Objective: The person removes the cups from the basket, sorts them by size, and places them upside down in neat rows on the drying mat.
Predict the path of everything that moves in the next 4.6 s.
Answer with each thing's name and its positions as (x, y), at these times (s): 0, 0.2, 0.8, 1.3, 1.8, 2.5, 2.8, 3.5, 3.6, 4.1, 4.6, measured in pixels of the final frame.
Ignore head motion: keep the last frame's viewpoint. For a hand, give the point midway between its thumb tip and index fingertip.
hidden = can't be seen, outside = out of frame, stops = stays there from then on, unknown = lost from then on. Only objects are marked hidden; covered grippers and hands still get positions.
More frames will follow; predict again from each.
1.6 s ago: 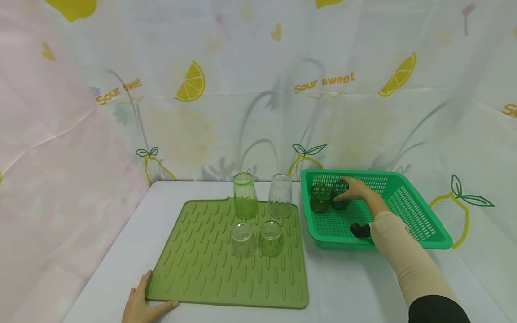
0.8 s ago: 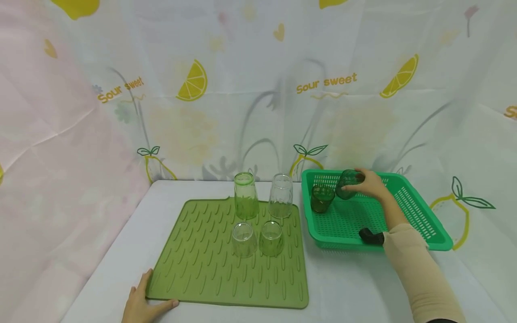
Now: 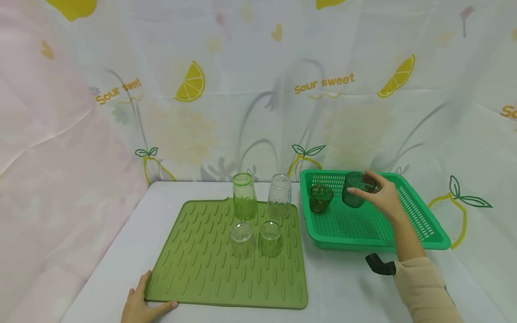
smoky gray glass cup: (356, 189) (356, 193) (356, 201) (354, 206) (345, 210) (320, 212) (312, 212) (296, 217) (294, 218) (286, 221) (285, 221)
left hand: (156, 289) (156, 289) (156, 288) (156, 289) (157, 287) (175, 259) (201, 247) (261, 221) (267, 218) (279, 218) (281, 215)
right hand: (356, 180) (355, 184) (353, 194) (352, 199) (343, 204) (317, 207) (308, 207) (290, 212) (287, 212) (282, 213) (288, 211)

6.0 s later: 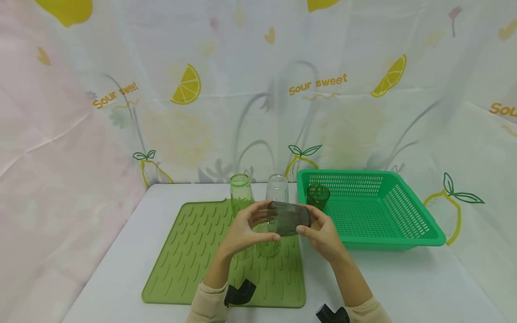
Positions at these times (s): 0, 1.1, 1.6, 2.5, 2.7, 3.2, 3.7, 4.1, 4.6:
smoky gray glass cup: (289, 219) (266, 211) (245, 208) (207, 225) (209, 231) (210, 234) (211, 233) (210, 232) (216, 233)
left hand: (272, 218) (178, 257) (151, 287) (154, 291) stops
right hand: (291, 217) (268, 204) (244, 201) (202, 220) (202, 226) (201, 226) (201, 226) (201, 225) (207, 225)

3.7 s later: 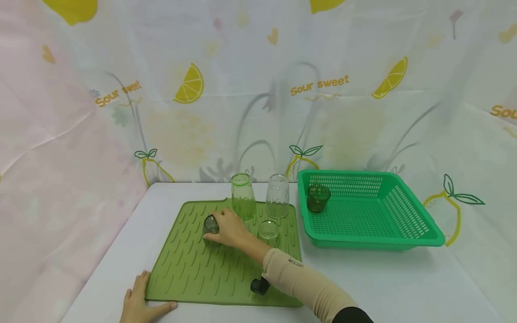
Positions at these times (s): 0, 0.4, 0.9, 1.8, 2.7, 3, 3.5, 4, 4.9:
right hand: (203, 224) (202, 224) (208, 224) (208, 224) (249, 202) (277, 194) (312, 185) (318, 187) (315, 194)

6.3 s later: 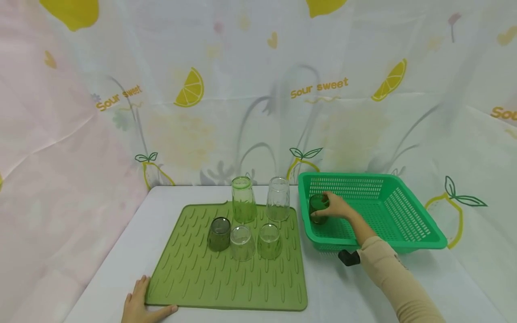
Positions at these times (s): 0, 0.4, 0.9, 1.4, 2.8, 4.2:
amber glass cup: (319, 209) (324, 197) (332, 196) (334, 205) (319, 204) (281, 206)
right hand: (314, 203) (322, 191) (328, 190) (329, 200) (316, 199) (274, 201)

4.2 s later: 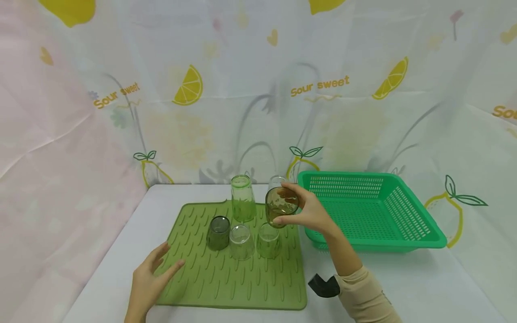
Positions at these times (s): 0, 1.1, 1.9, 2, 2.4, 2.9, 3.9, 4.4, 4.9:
amber glass cup: (281, 206) (277, 208) (276, 208) (276, 207) (276, 207) (275, 207) (279, 205) (272, 203) (250, 206)
left hand: (170, 252) (269, 205) (275, 204) (276, 204) (277, 205) (275, 201) (263, 200) (242, 215) (181, 256)
right hand: (274, 201) (270, 202) (269, 205) (268, 205) (268, 206) (273, 208) (286, 202) (274, 199) (250, 202)

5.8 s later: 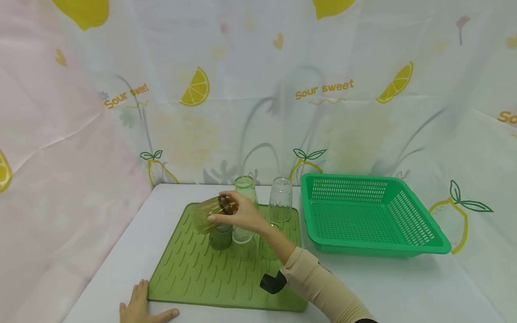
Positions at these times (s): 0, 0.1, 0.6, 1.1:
amber glass cup: (213, 214) (209, 214) (197, 218) (194, 223)
right hand: (210, 206) (205, 207) (193, 213) (186, 217)

